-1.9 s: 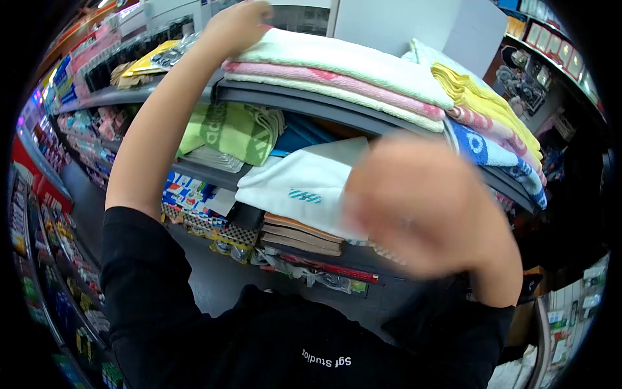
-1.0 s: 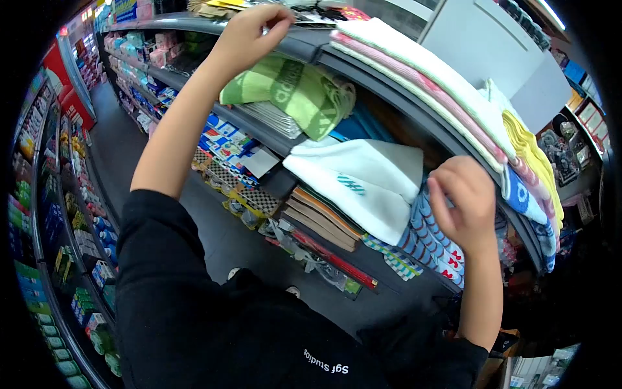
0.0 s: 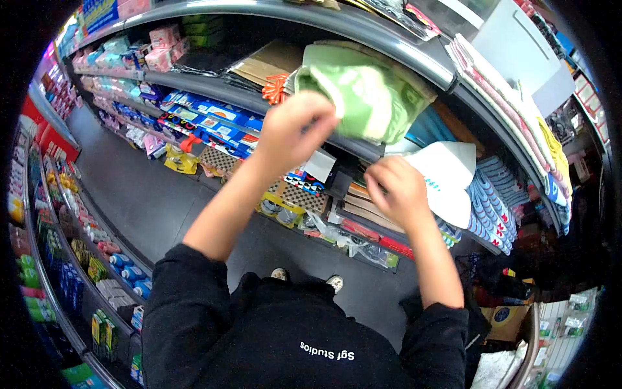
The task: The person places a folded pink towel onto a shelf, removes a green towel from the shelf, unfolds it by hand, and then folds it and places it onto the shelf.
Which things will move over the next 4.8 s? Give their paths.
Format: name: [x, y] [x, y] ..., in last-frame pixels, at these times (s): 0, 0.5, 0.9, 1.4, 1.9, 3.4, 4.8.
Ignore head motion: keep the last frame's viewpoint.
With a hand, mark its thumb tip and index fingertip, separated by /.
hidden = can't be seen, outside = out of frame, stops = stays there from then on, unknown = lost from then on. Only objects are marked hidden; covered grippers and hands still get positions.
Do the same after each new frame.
green striped adidas towel: [362, 100] [315, 239] [293, 252] [307, 259] [299, 269] [302, 225] [286, 217]
left hand: [331, 125]/[327, 120] [301, 235]/[300, 231] [296, 247]/[294, 243] [301, 250]/[298, 247] [313, 260]/[309, 254] [218, 204]/[218, 195] [165, 157]/[171, 160]
right hand: [369, 180]/[376, 174] [313, 256]/[327, 235] [301, 257]/[301, 236] [304, 259]/[305, 246] [309, 268]/[311, 265] [393, 222]/[396, 220] [449, 231]/[442, 227]

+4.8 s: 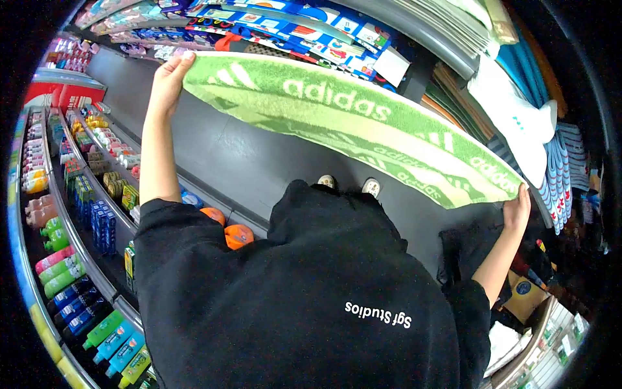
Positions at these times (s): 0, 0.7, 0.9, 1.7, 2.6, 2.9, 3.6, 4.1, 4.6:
green striped adidas towel: [350, 122] [355, 130] [358, 141] [365, 149] [385, 172] [385, 163] [407, 163] [416, 136] [412, 109]
left hand: [191, 55]/[200, 58] [199, 75]/[201, 78] [198, 94]/[201, 99] [315, 90]/[312, 80] [393, 149]/[400, 141] [392, 151]/[395, 144] [351, 167]/[351, 166] [326, 74]/[323, 70] [273, 36]/[275, 32]
right hand: [522, 185]/[516, 177] [515, 177]/[509, 173] [524, 184]/[518, 176] [436, 170]/[434, 162] [406, 145]/[409, 135] [405, 149]/[407, 140] [450, 160]/[451, 149] [509, 170]/[512, 162] [530, 153]/[531, 143]

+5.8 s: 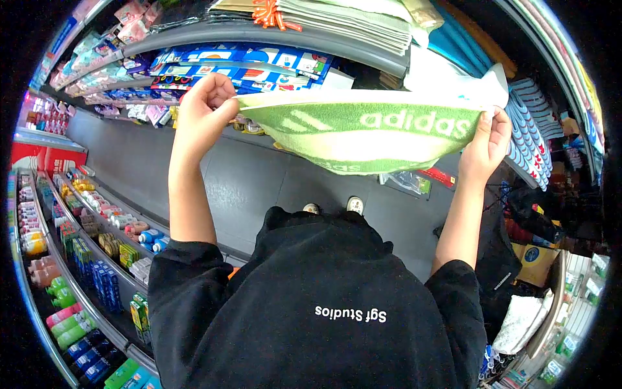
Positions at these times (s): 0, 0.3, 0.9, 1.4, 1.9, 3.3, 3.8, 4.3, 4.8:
green striped adidas towel: [360, 129] [360, 139] [385, 136] [458, 102] [442, 93] [461, 95] [454, 94] stops
left hand: [232, 102]/[230, 95] [249, 106]/[253, 103] [288, 90]/[271, 92] [410, 3]/outside [416, 12]/[410, 4] [468, 55]/[443, 24] [377, 123]/[376, 127] [342, 252]/[334, 251] [354, 242]/[349, 232]
right hand: [486, 113]/[488, 106] [483, 111]/[483, 105] [498, 129]/[496, 123] [537, 94]/[536, 92] [502, 84]/[502, 86] [513, 101]/[526, 90] [498, 157]/[500, 150] [445, 188]/[443, 182] [438, 196]/[435, 190]

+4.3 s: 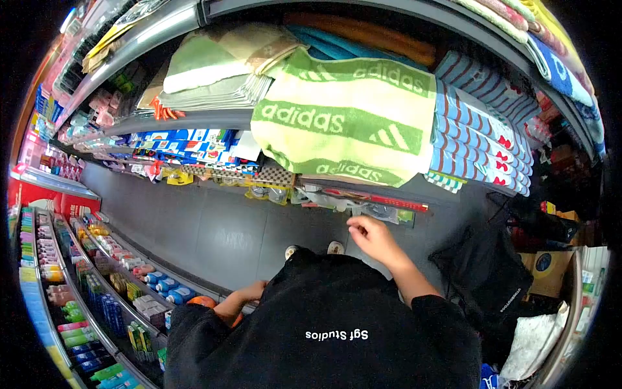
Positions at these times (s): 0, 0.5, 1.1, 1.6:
left hand: [276, 295]/[273, 293] [280, 286]/[279, 277] [272, 293]/[270, 287] [274, 298]/[268, 288]
right hand: [352, 230]/[352, 222] [350, 239]/[349, 231] [361, 227]/[360, 222] [533, 253]/[544, 213]

